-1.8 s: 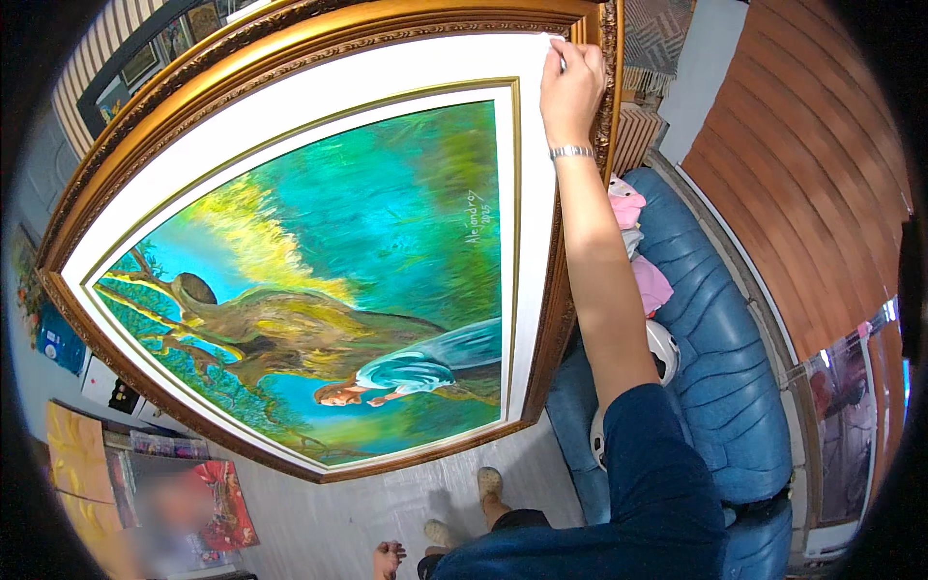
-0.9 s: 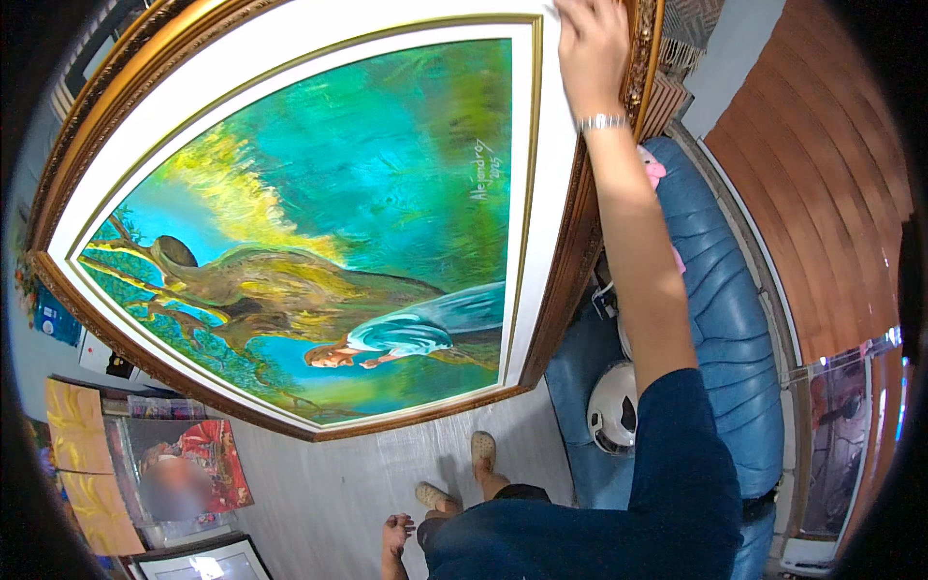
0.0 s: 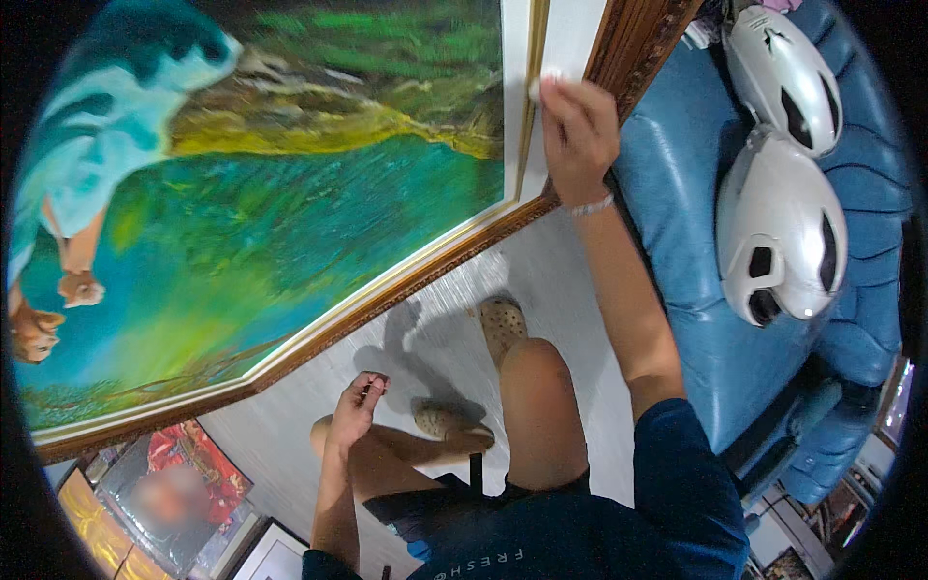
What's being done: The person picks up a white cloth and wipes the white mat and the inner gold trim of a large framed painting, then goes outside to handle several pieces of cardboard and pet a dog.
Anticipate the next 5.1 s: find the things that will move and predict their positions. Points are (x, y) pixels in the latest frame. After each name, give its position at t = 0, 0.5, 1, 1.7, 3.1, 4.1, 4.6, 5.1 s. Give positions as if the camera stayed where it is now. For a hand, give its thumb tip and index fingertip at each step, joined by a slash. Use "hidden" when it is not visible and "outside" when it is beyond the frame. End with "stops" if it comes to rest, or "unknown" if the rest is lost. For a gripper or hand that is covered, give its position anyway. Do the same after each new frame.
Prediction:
small white cloth: (544, 84) (528, 200) (538, 190) (523, 207) (274, 425) (268, 363) (251, 385) (279, 354)
left hand: (381, 383)/(386, 386) (378, 374)/(381, 374) (374, 373)/(376, 374) (367, 379)/(374, 379) (278, 431)/(265, 429) (273, 360)/(270, 366) (256, 383)/(254, 387) (282, 358)/(280, 359)
right hand: (547, 100)/(541, 86) (528, 208)/(526, 203) (539, 192)/(542, 187) (523, 210)/(525, 208) (392, 331)/(379, 326) (597, 277)/(591, 270) (585, 267)/(580, 264) (557, 277)/(552, 279)

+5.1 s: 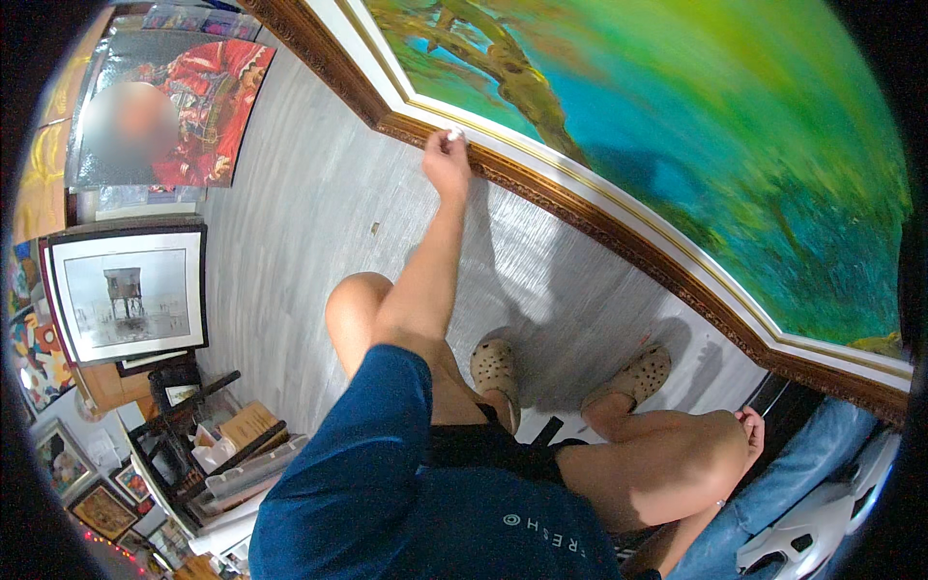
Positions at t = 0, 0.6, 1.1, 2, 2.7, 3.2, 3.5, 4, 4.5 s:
small white cloth: (454, 136) (371, 116) (381, 118) (642, 240) (761, 334) (753, 325) (702, 284) (695, 276) (686, 265)
left hand: (452, 143)/(446, 141) (379, 117)/(371, 118) (388, 117)/(379, 119) (645, 244)/(638, 238) (763, 346)/(759, 334) (751, 316)/(746, 311) (686, 275)/(690, 272) (694, 273)/(684, 270) (687, 269)/(674, 261)
right hand: (752, 408)/(745, 403) (739, 422)/(732, 416) (734, 413)/(728, 408) (700, 448)/(697, 444) (645, 517)/(640, 512) (653, 510)/(649, 505) (668, 494)/(664, 489) (680, 490)/(676, 485) (684, 484)/(681, 478)

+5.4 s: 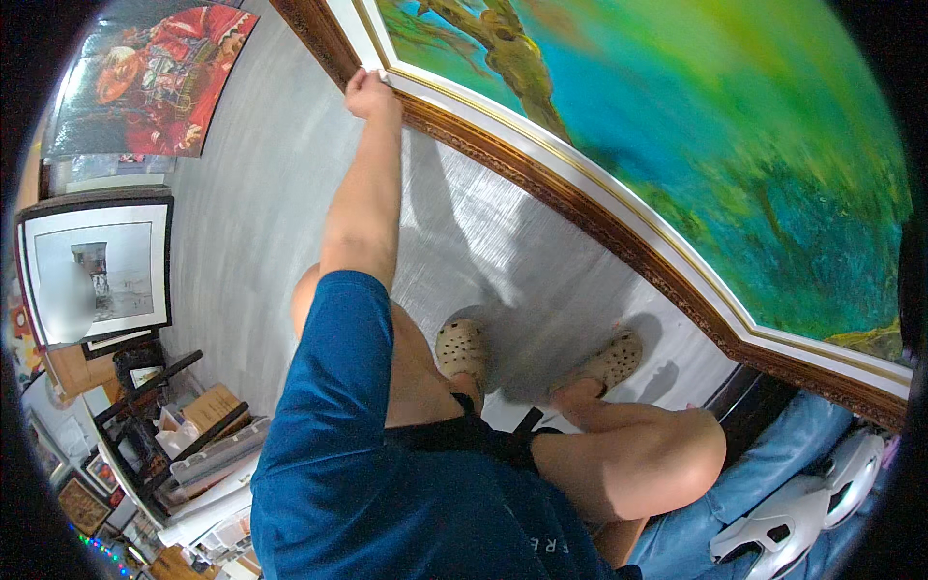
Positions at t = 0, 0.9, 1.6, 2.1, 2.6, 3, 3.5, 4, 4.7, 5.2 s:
small white cloth: (377, 74) (631, 226) (743, 335) (615, 217) (438, 98) (389, 62) (370, 25) outside hidden hidden
left hand: (376, 72)/(363, 72) (634, 230)/(625, 226) (739, 331)/(733, 322) (612, 217)/(603, 208) (436, 97)/(425, 95) (385, 66)/(373, 66) outside outside unknown
right hand: (689, 400)/(685, 395) (666, 433)/(661, 426) (601, 509)/(600, 503) (656, 454)/(654, 444) (700, 398)/(698, 390) (811, 467)/(815, 443) unknown

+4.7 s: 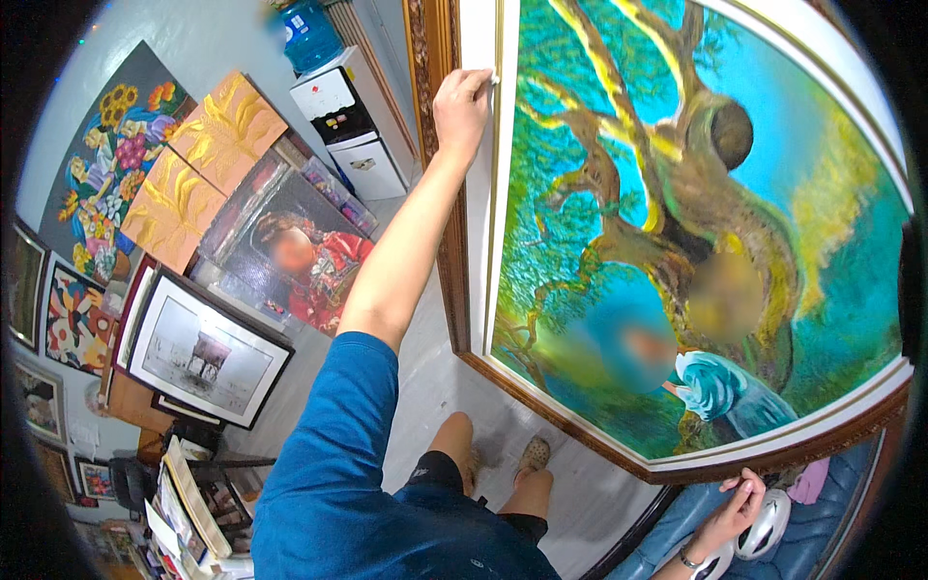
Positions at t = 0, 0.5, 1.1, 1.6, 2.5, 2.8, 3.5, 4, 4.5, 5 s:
small white cloth: (493, 78) (497, 123) (501, 172) (480, 332) (488, 306) (483, 214) outside outside (455, 160) outside
left hand: (486, 81)/(489, 72) outside (482, 177)/(499, 171) (471, 338)/(479, 335) (472, 317)/(473, 315) (471, 206)/(483, 209) outside outside (449, 178)/(457, 166) (411, 81)/(419, 69)
right hand: (750, 482)/(744, 472) (613, 497)/(606, 488) (521, 442)/(518, 436) (483, 374)/(483, 371) (441, 366)/(442, 362) (456, 359)/(458, 356) (477, 483)/(476, 472) (511, 500)/(505, 488) (443, 196)/(446, 142) outside

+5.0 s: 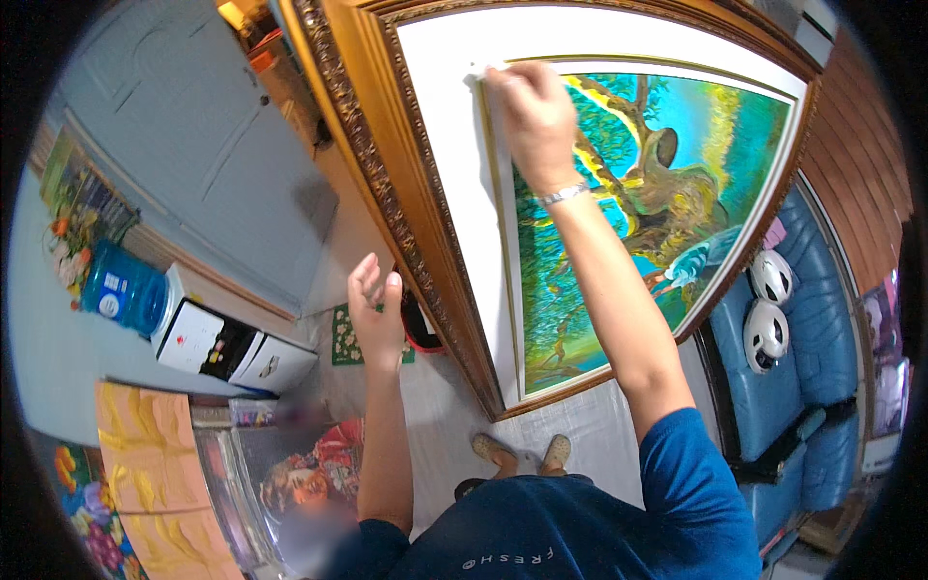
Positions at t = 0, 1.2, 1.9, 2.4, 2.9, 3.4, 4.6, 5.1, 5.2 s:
small white cloth: (481, 71) (768, 87) (772, 166) (704, 292) (673, 334) (649, 347) (517, 396) (512, 340) (510, 320)
left hand: (391, 275)/(370, 256) (520, 450)/(519, 457) (504, 499)/(502, 507) (572, 441)/(565, 444) (647, 416)/(632, 402) (624, 427)/(614, 419) (454, 470)/(452, 467) (463, 492)/(459, 489) (460, 499)/(456, 498)
right hand: (504, 90)/(493, 75) (769, 93)/(770, 88) (780, 162)/(782, 161) (710, 289)/(712, 293) (678, 334)/(680, 335) (647, 349)/(648, 350) (512, 399)/(514, 401) (507, 346)/(513, 344) (505, 329)/(510, 327)

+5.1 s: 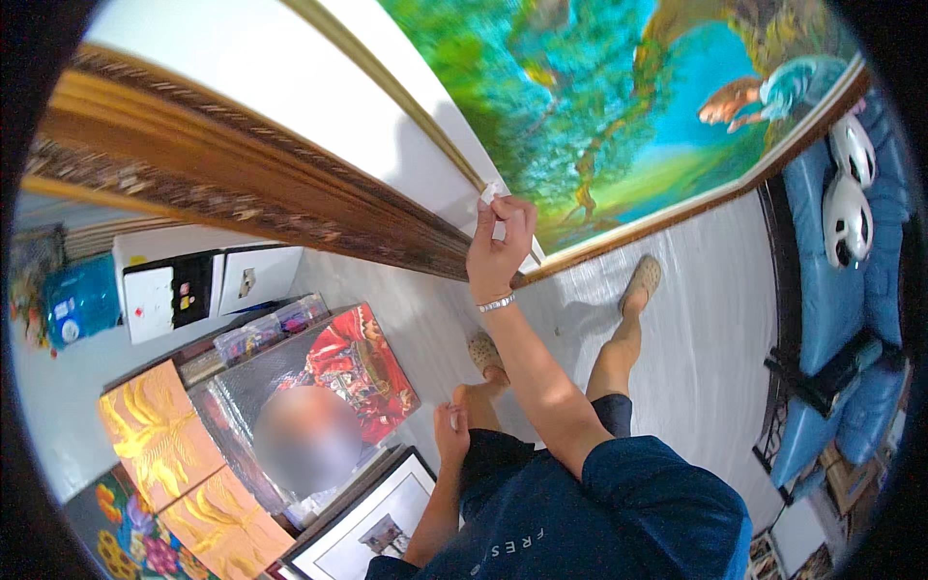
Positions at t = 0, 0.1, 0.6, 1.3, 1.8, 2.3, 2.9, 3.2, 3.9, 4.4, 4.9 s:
small white cloth: (493, 193) (472, 159) hidden hidden hidden hidden hidden hidden hidden hidden hidden
left hand: (463, 411)/(458, 408) (459, 423)/(456, 421) (465, 461)/(465, 461) (468, 470)/(472, 469) (469, 460)/(473, 459) (473, 452)/(480, 451) (481, 451)/(488, 450) (475, 444)/(481, 441) (443, 421)/(448, 417) (529, 410)/(529, 413) (584, 357)/(581, 352)
right hand: (486, 206)/(494, 201) (465, 179)/(473, 173) unknown

